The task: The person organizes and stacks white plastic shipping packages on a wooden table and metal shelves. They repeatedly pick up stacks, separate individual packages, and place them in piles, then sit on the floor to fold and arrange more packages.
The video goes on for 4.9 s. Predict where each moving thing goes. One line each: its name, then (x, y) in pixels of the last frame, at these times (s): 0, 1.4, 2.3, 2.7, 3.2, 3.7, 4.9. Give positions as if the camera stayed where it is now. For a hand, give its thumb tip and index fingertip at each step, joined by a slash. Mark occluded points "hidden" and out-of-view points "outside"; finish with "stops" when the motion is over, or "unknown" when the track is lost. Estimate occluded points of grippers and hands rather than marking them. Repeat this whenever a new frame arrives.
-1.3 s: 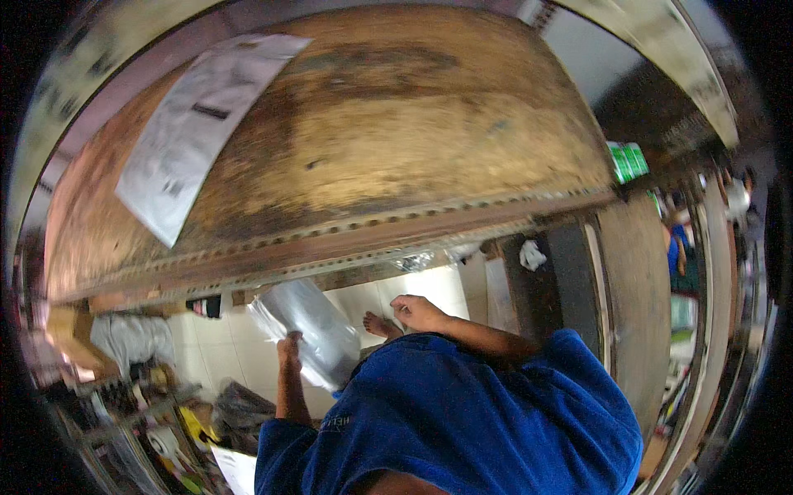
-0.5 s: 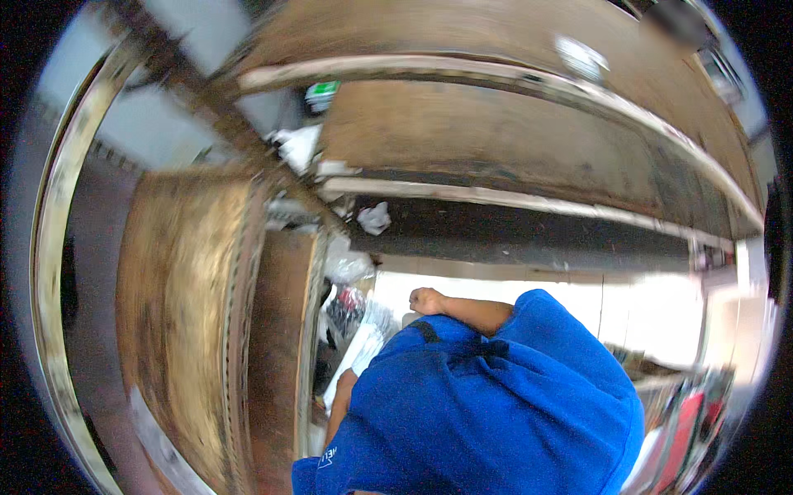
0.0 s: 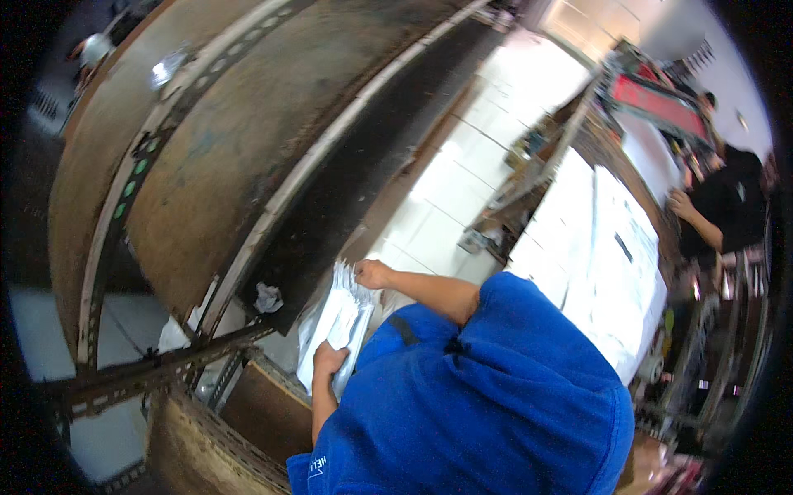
thick stack of white plastic bags: (337, 324) (380, 295) (357, 323) (356, 324) (348, 326) (335, 323) (649, 221)
left hand: (346, 352)/(335, 344) (358, 338)/(354, 322) (342, 372)/(337, 357) (344, 372)/(341, 359) (340, 372)/(335, 358) (331, 368)/(329, 355) (691, 237)/(709, 231)
right hand: (356, 279)/(357, 275) (449, 284)/(435, 298) (438, 262)/(423, 289) (419, 276)/(428, 294) (411, 299)/(414, 314) (387, 296)/(383, 301) (666, 166)/(656, 164)

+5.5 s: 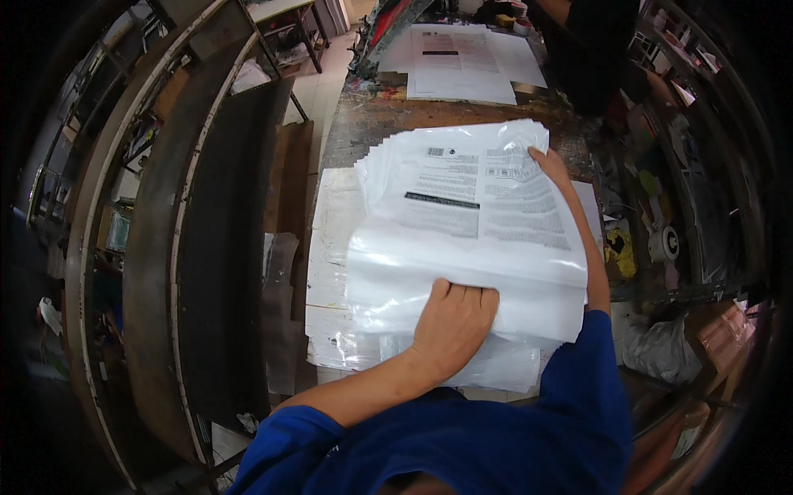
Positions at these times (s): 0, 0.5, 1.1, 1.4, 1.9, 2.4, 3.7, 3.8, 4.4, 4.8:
thick stack of white plastic bags: (461, 235) (452, 232) (451, 234) (445, 234) (449, 213) (446, 205) (448, 206) (451, 208) (448, 222) (446, 222)
left hand: (479, 307)/(479, 305) (473, 322)/(472, 312) (487, 333)/(475, 296) (483, 354)/(482, 307) (382, 186)/(362, 175) (393, 206)/(377, 182) (397, 122)/(395, 120) (398, 123)/(395, 120) (398, 129)/(393, 126) (392, 142)/(382, 136)
right hand: (530, 147)/(529, 147) (505, 172)/(518, 169) (466, 258)/(468, 233) unknown

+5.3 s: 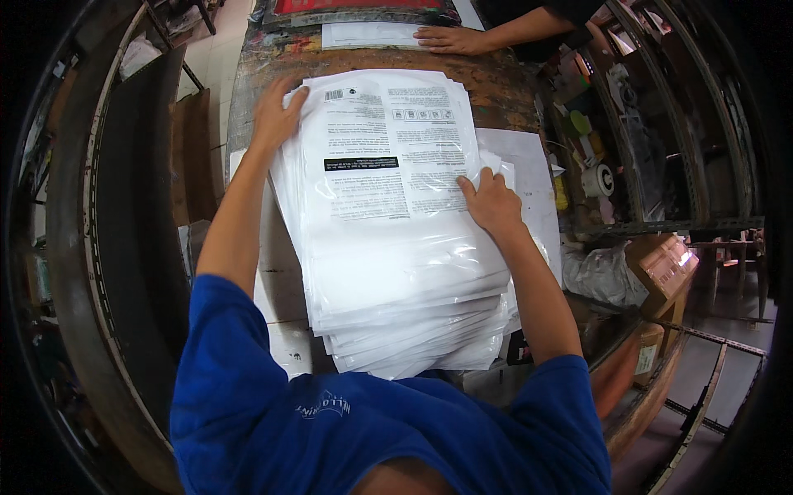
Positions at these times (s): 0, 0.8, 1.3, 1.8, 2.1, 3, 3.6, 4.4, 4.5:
thick stack of white plastic bags: (390, 198) (391, 181) (391, 172) stops
left hand: (310, 97)/(295, 82) (337, 190)/(302, 160) (338, 196)/(301, 166) (375, 137)/(369, 107) (377, 145)/(365, 118) (386, 114)/(380, 93) unknown
right hand: (459, 179)/(484, 173) (438, 170)/(463, 144) (432, 169)/(457, 134) (409, 183)/(422, 145) (397, 154)/(414, 125) (375, 157)/(392, 117) (395, 110)/(409, 85) (390, 168)/(404, 128) (394, 163)/(408, 127)

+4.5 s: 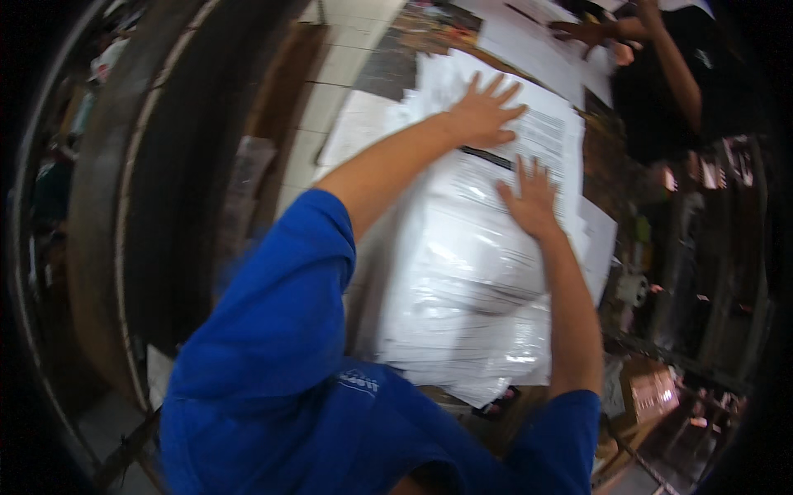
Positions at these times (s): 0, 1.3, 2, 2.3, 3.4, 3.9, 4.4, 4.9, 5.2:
left hand: (508, 138)/(517, 108) (344, 353)/(347, 342) (373, 445)/(382, 437) outside unknown
right hand: (497, 183)/(521, 158) (403, 492)/(411, 489) unknown

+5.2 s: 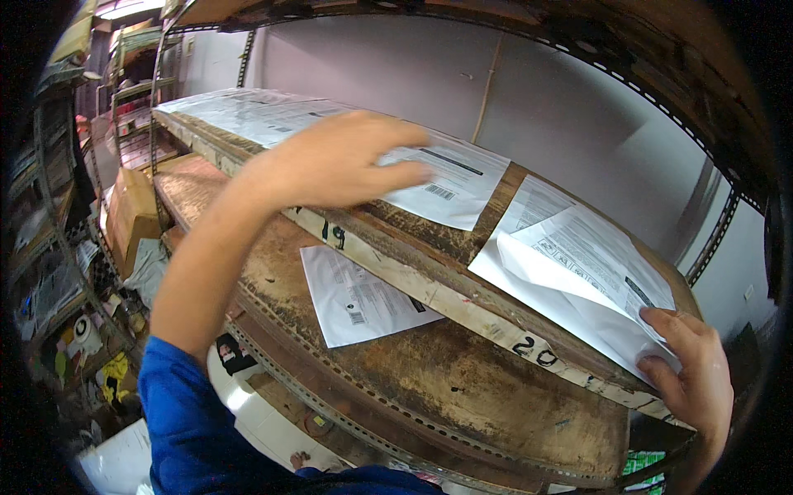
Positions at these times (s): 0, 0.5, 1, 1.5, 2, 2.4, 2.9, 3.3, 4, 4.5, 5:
white printed plastic bag: (446, 176) (420, 169) (457, 111) (595, 212) (526, 188) (303, 110) stops
white printed plastic bag: (233, 106) (233, 106) (233, 106) (233, 106) (233, 106) (233, 106) (193, 97) (214, 68) (276, 107) (363, 158) (375, 161)
left hand: (431, 181)/(424, 151) (355, 184)/(365, 171) (437, 82)/(428, 86) (600, 274)/(606, 268) (574, 280)/(563, 262) (225, 100)/(227, 91) (216, 104)/(217, 103) (232, 38)/(240, 39) (214, 129)/(222, 117) (189, 100)/(193, 94) (196, 101)/(195, 102)
right hand: (644, 381)/(651, 324) (614, 375)/(616, 316) (664, 246)/(648, 226) (650, 219)/(656, 195) (674, 306)/(666, 283) (601, 159)/(607, 144) (280, 137)/(313, 124) (301, 100)/(337, 83) (311, 109)/(320, 109) (341, 128)/(368, 126) (333, 127)/(375, 124)

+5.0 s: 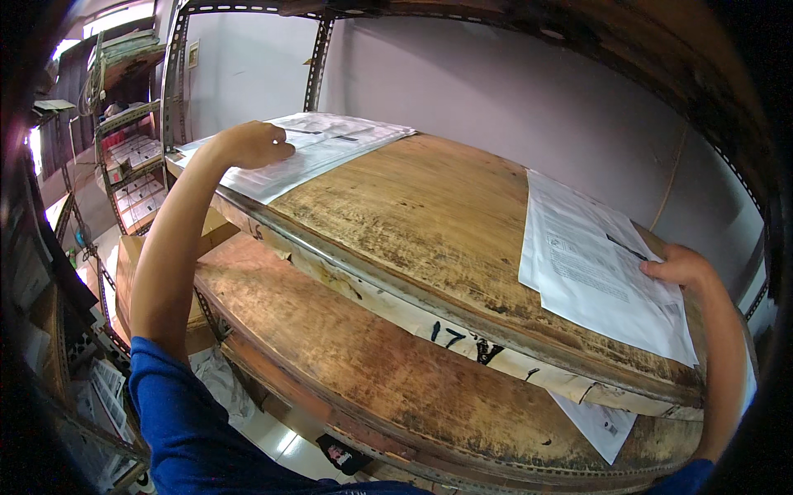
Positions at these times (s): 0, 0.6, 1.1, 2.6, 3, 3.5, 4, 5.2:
white printed plastic bag: (601, 266) (595, 269) (579, 267) (658, 351) (640, 335) (632, 327) hidden hidden
white printed plastic bag: (310, 139) (321, 105) (529, 128) (594, 276) (597, 281) (591, 272) (648, 330) hidden
left hand: (294, 150)/(279, 147) (314, 74)/(310, 76) (596, 162)/(584, 153) (567, 232)/(541, 208) (580, 242)/(554, 214) (571, 236)/(554, 215) (636, 271)/(613, 243) (739, 387)/(743, 379)
right hand: (644, 271)/(663, 261) (644, 268)/(664, 255) (657, 278)/(664, 265) (638, 266)/(651, 257) (630, 265)/(638, 250) (630, 257)/(630, 248) (720, 246)/(722, 212) unknown

